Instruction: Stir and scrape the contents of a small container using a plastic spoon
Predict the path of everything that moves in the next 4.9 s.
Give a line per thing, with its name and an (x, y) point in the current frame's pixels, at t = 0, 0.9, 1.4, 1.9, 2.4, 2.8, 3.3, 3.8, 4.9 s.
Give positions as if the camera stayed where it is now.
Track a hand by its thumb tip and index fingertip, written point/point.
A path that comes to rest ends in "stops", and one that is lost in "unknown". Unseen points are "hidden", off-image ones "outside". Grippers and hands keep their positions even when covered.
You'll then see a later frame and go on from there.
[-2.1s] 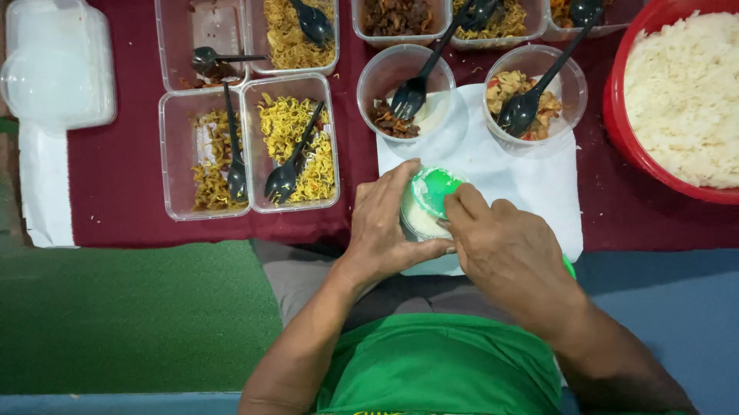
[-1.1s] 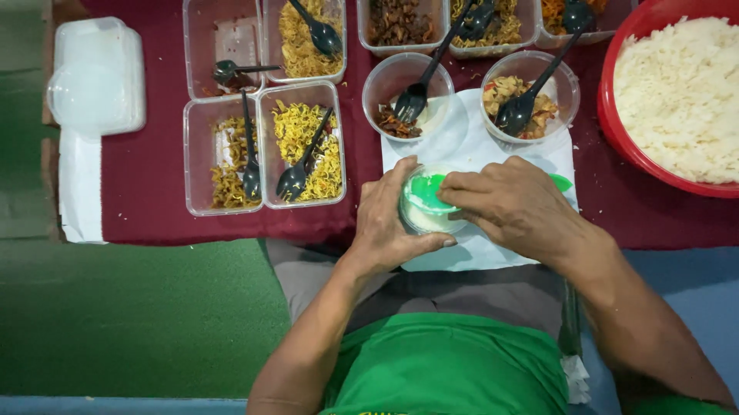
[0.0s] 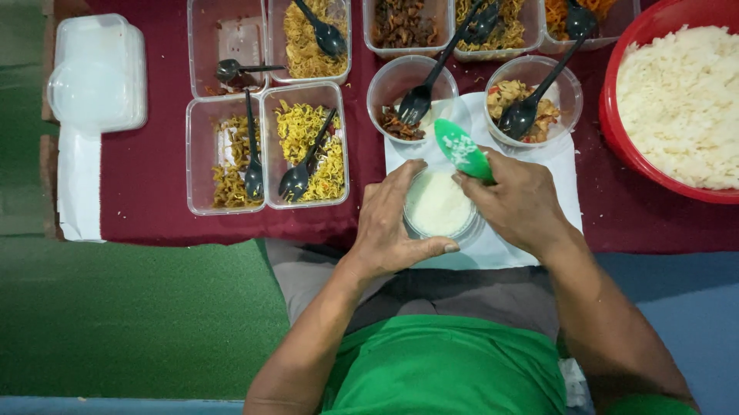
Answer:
green plastic rice spoon: (471, 158) (454, 203) (453, 200) (451, 199) (451, 195) (496, 182) (485, 176) (477, 166) (456, 200)
right hand: (461, 176)/(463, 156) (460, 221)/(455, 198) (461, 223)/(456, 206) (466, 217)/(449, 204) (461, 211)/(441, 200) (480, 197)/(487, 171) (477, 189)/(479, 161) (470, 180)/(470, 163) (456, 222)/(458, 200)

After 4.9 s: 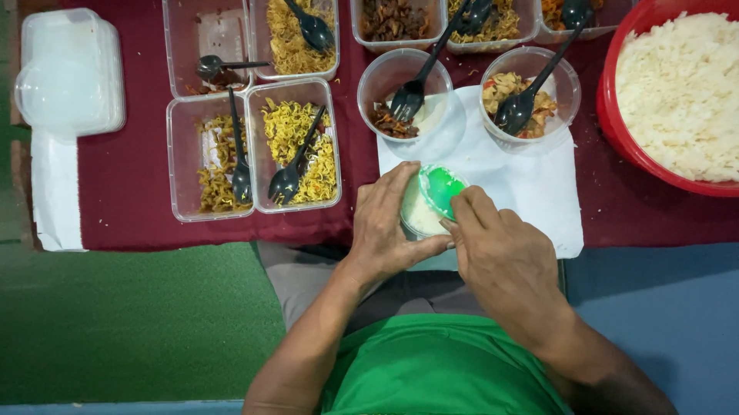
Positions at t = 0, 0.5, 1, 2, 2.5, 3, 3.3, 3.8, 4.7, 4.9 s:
green plastic rice spoon: (453, 199) (451, 199) (448, 199) (485, 192) (462, 161) (459, 207) (454, 205) (449, 197) (449, 200) (464, 204)
right hand: (453, 222)/(455, 199) (449, 222)/(453, 204) (459, 223)/(447, 202) (473, 199)/(481, 188) (460, 171)/(456, 154) (457, 229)/(458, 207) (459, 228)/(460, 208) (462, 225)/(452, 199) (456, 217)/(445, 204) (463, 221)/(457, 196)

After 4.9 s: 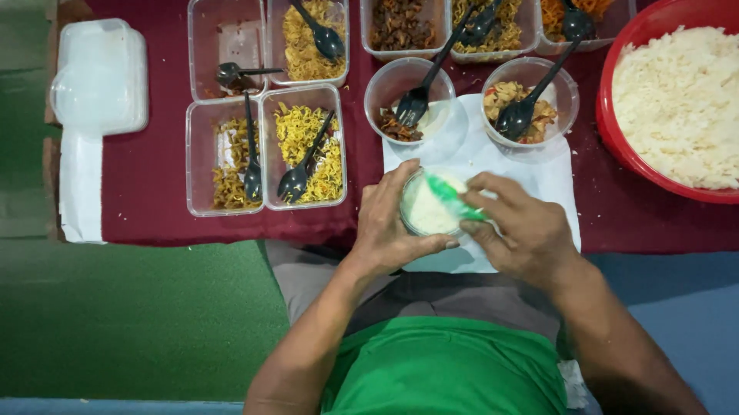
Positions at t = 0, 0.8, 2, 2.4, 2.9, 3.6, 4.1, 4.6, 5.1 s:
green plastic rice spoon: (462, 205) (464, 156) (451, 198) (449, 197) (447, 194) (502, 187) (471, 155) (455, 199) (453, 199)
right hand: (460, 221)/(455, 197) (458, 172)/(468, 171) (448, 216)/(457, 198) (449, 216)/(457, 204) (452, 213)/(447, 200) (480, 201)/(504, 220) (463, 169)/(481, 177) (449, 214)/(455, 193) (457, 219)/(455, 197)

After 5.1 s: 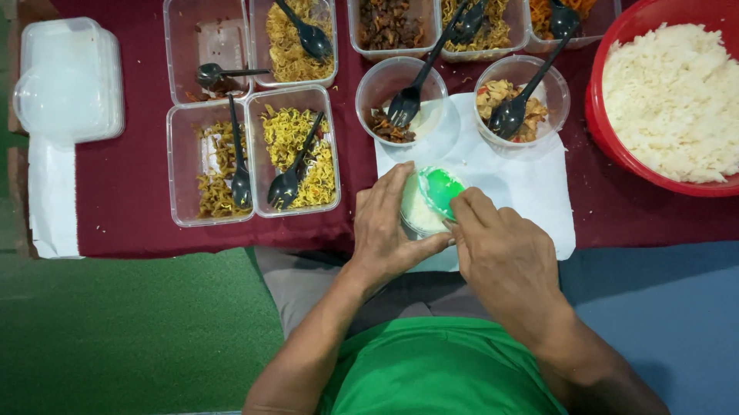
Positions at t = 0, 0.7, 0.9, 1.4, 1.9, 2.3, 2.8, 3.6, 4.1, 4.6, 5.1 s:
green plastic rice spoon: (451, 201) (447, 197) (447, 196) (444, 191) (495, 177) (483, 182) (468, 162) (450, 201) (447, 199) (446, 199) (459, 193)
left hand: (452, 235)/(409, 165) (450, 236)/(402, 161) (451, 237)/(401, 160) (453, 237)/(401, 160) (455, 241)/(399, 159) (457, 247)/(408, 164) (455, 243)/(409, 165) (453, 238)/(412, 168) (451, 237)/(406, 167) (452, 239)/(398, 163) (453, 239)/(395, 159)
right hand: (456, 221)/(454, 199) (458, 220)/(454, 207) (460, 215)/(457, 210) (460, 204)/(444, 196) (475, 187)/(479, 180) (473, 196)/(485, 196) (459, 170)/(463, 160) (464, 222)/(454, 202) (462, 227)/(451, 208) (457, 213)/(445, 202) (459, 207)/(449, 190)

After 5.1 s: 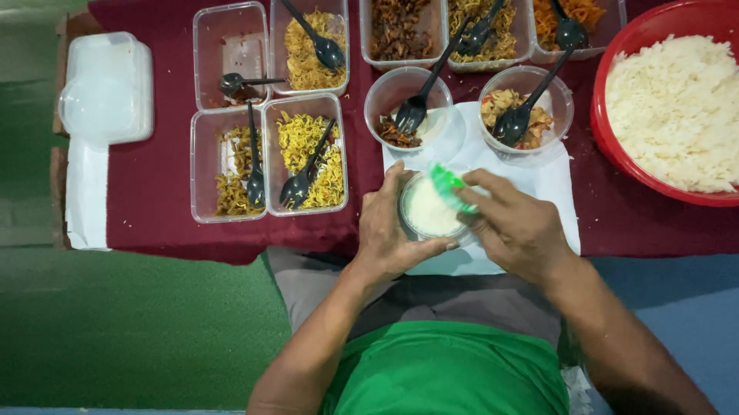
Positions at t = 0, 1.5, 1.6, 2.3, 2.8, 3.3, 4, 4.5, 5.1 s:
green plastic rice spoon: (460, 196) (484, 196) (486, 194) (498, 186) (470, 204) (452, 211) (451, 209) (513, 195) (471, 183)
small clear round container of rice: (434, 207) (442, 208) (444, 205) (453, 196) (449, 198) (446, 198) (447, 200) (450, 201) (442, 201)
left hand: (454, 242)/(399, 163) (453, 243)/(420, 168) (454, 236)/(422, 165) (472, 238)/(429, 156) (461, 239)/(423, 163) (457, 232)/(424, 162) (455, 236)/(423, 165) (456, 240)/(424, 164) (454, 242)/(421, 162)
right hand: (459, 210)/(450, 193) (467, 209)/(475, 179) (472, 208)/(480, 184) (486, 200)/(494, 201) (466, 220)/(464, 204) (464, 226)/(454, 207) (457, 223)/(444, 206) (482, 198)/(508, 214) (468, 193)/(467, 175)

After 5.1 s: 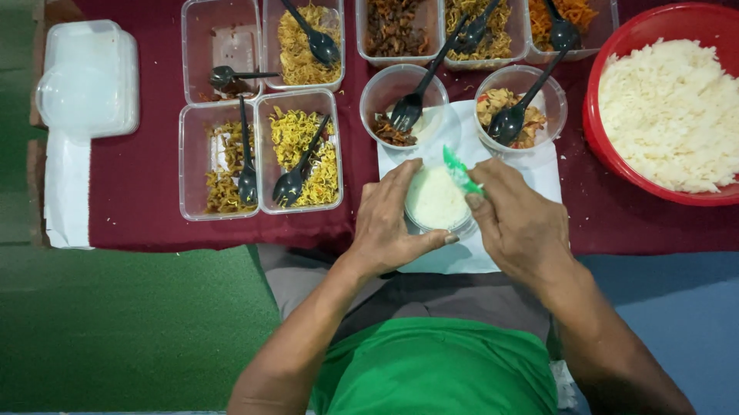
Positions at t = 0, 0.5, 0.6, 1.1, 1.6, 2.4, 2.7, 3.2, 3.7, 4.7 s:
green plastic rice spoon: (469, 181) (455, 198) (453, 196) (449, 192) (450, 192) (496, 193) (486, 182) (475, 185) (453, 204) (448, 198)
right hand: (466, 192)/(465, 173) (456, 213)/(456, 199) (454, 213)/(457, 198) (459, 212)/(458, 200) (462, 207)/(454, 201) (473, 202)/(491, 196) (473, 196)/(486, 194) (463, 196)/(467, 174) (456, 225)/(454, 204) (463, 218)/(449, 194)

